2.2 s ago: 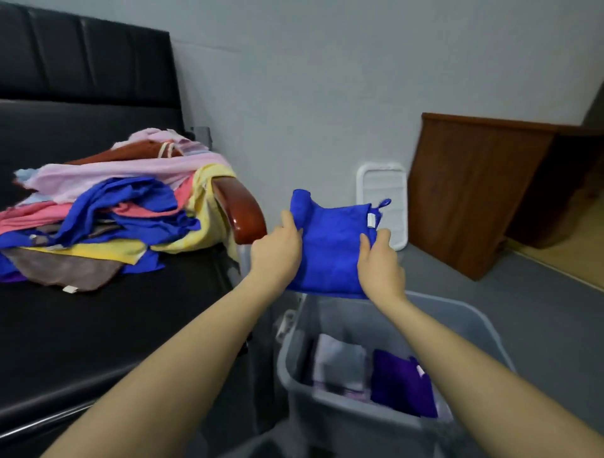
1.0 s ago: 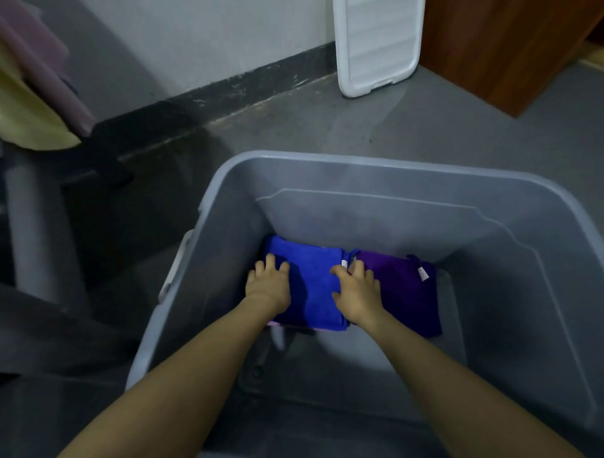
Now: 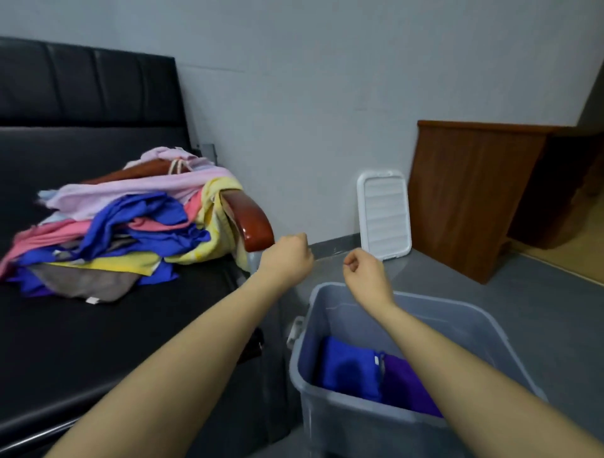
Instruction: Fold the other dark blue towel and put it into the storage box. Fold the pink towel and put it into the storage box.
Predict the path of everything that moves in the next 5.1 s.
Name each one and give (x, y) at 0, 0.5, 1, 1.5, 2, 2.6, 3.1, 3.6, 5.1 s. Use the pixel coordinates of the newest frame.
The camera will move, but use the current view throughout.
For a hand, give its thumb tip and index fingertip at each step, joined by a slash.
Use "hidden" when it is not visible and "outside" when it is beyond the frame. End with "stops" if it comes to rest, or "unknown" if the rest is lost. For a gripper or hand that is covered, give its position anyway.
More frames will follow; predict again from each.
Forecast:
dark blue towel: (130, 212) (130, 212) (130, 212) (151, 222) (170, 257) (172, 295) (175, 301) (170, 284) (159, 228)
left hand: (307, 245)/(302, 247) (176, 238)/(174, 241) (128, 238)/(130, 240) (116, 235)/(120, 229) (139, 282)/(141, 282) (147, 303)/(143, 299) (145, 266)/(136, 272) (77, 290)/(75, 292) (19, 166)/(31, 168)
right hand: (350, 267)/(346, 266) (228, 235)/(224, 234) (167, 230)/(164, 224) (154, 230)/(147, 217) (159, 274)/(153, 257) (167, 307)/(170, 298) (178, 254)/(171, 255) (209, 248)/(204, 246) (189, 159)/(180, 160)

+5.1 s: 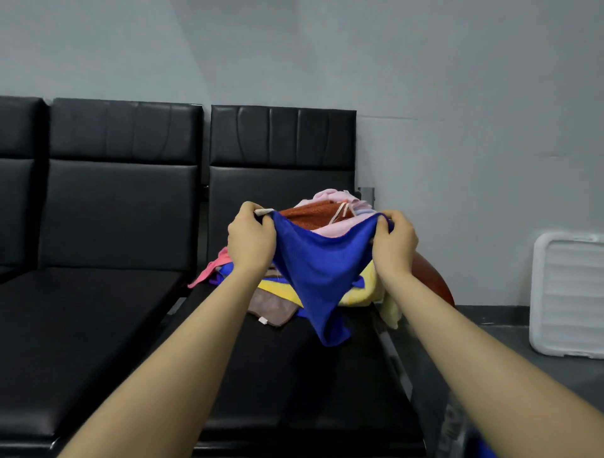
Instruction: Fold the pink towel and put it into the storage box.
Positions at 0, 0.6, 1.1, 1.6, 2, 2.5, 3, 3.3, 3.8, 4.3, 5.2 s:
dark blue towel: (323, 267) (320, 262) (316, 260) (309, 331) (305, 346) (305, 336) (299, 335) (297, 336) (282, 357) (321, 352) (327, 356)
left hand: (261, 214)/(266, 215) (255, 184)/(260, 186) (238, 213)/(244, 212) (243, 282)/(242, 291) (249, 314)/(249, 321) (253, 300)/(249, 298) (246, 327)/(225, 325) (242, 323)/(235, 321) (257, 305)/(250, 306) (300, 335)/(295, 333) (311, 322)/(308, 329)
right hand: (383, 218)/(373, 217) (396, 186)/(388, 190) (390, 211)/(383, 215) (371, 284)/(364, 286) (358, 310)/(353, 315) (348, 301)/(356, 300) (354, 316)/(349, 288) (301, 337)/(300, 320) (279, 338)/(276, 325) (348, 352)/(358, 350) (355, 350)/(348, 343)

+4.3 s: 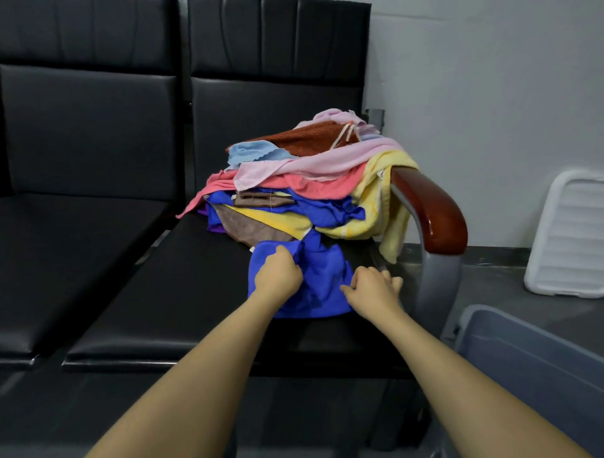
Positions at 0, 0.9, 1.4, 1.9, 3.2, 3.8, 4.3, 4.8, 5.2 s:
dark blue towel: (313, 280) (320, 285) (323, 283) (313, 282) outside outside outside outside outside
left hand: (293, 264)/(286, 263) (305, 251)/(301, 258) (291, 264)/(275, 253) (288, 262)/(271, 260) (580, 334)/(579, 324) (565, 441)/(567, 433) outside/(559, 452) (569, 398)/(562, 396) (571, 317)/(568, 317)
right hand: (343, 282)/(354, 281) (350, 280)/(343, 274) (343, 263)/(365, 266) (328, 266)/(345, 261) outside outside outside outside outside

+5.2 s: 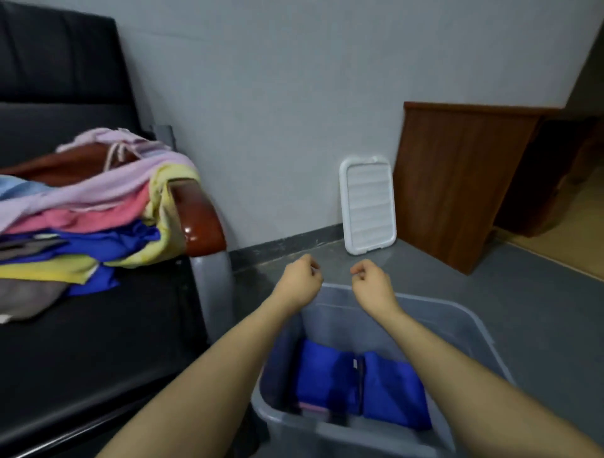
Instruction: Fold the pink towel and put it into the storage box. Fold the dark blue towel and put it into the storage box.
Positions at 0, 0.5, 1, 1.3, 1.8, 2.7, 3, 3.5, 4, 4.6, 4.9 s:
pink towel: (90, 187) (90, 187) (90, 187) (90, 187) (90, 187) (90, 187) (90, 187) (59, 185) (11, 162) outside outside
left hand: (316, 271)/(318, 271) (142, 220)/(149, 225) (4, 268)/(13, 275) outside/(5, 299) (9, 315)/(19, 318) (11, 279)/(8, 287) (8, 217)/(1, 225) (30, 209)/(22, 175) outside outside outside
right hand: (358, 277)/(350, 273) (221, 221)/(210, 222) (74, 253)/(65, 255) (30, 313)/(29, 300) (48, 294)/(48, 304) (58, 227)/(61, 206) (63, 195)/(68, 181) (44, 183)/(56, 185) (34, 155)/(32, 148) outside outside

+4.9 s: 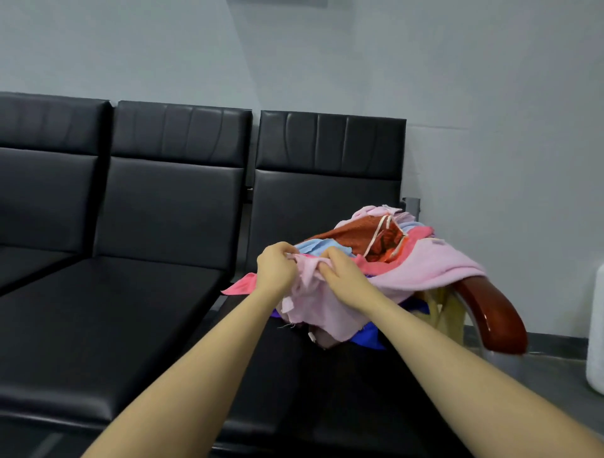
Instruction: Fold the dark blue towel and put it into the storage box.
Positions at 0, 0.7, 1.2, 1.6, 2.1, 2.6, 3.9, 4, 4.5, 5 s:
pink towel: (344, 304) (383, 350) (350, 355) (335, 359) (361, 373) (343, 371) (367, 325) (364, 322) (386, 308) (380, 332)
left hand: (286, 259)/(300, 254) (371, 352)/(362, 344) (320, 342)/(320, 341) (305, 329)/(313, 320) (338, 340)/(333, 354) (334, 375)/(313, 370) (312, 229)/(319, 233) (308, 218)/(320, 215) (310, 159)/(309, 166) (305, 201)/(332, 194)
right hand: (321, 260)/(321, 267) (394, 338)/(382, 323) (358, 343)/(353, 334) (342, 347)/(352, 343) (358, 333)/(370, 350) (355, 362)/(352, 342) (416, 227)/(410, 232) (418, 213)/(415, 221) (463, 149)/(450, 167) (446, 191)/(448, 185)

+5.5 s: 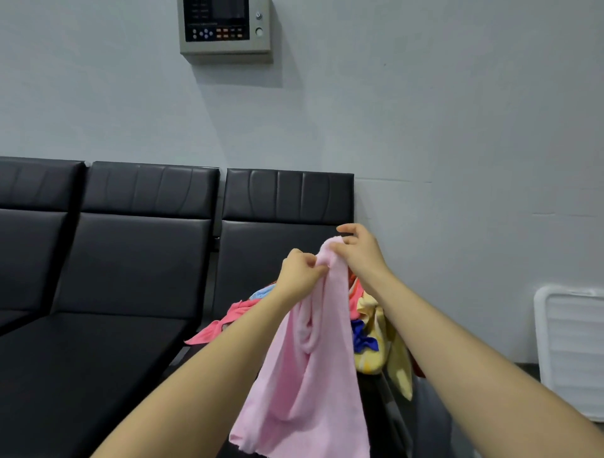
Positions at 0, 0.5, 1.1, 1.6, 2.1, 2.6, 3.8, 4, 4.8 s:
pink towel: (311, 359) (306, 350) (322, 351) (307, 322) (313, 340) (306, 313) (303, 291) (301, 309) (296, 426)
left hand: (322, 267)/(311, 280) (304, 246)/(300, 256) (233, 252)/(253, 235) (226, 228)/(231, 202) (226, 251)/(235, 252) (219, 233)/(234, 227) (231, 242)/(241, 236) (220, 273)/(231, 272) (228, 376)/(223, 382)
right hand: (334, 248)/(336, 230) (323, 244)/(324, 254) (387, 226)/(382, 232) (401, 225)/(396, 224) (401, 250)/(394, 248) (406, 235)/(394, 235) (386, 244)/(376, 243) (385, 267)/(375, 266) (353, 370)/(348, 374)

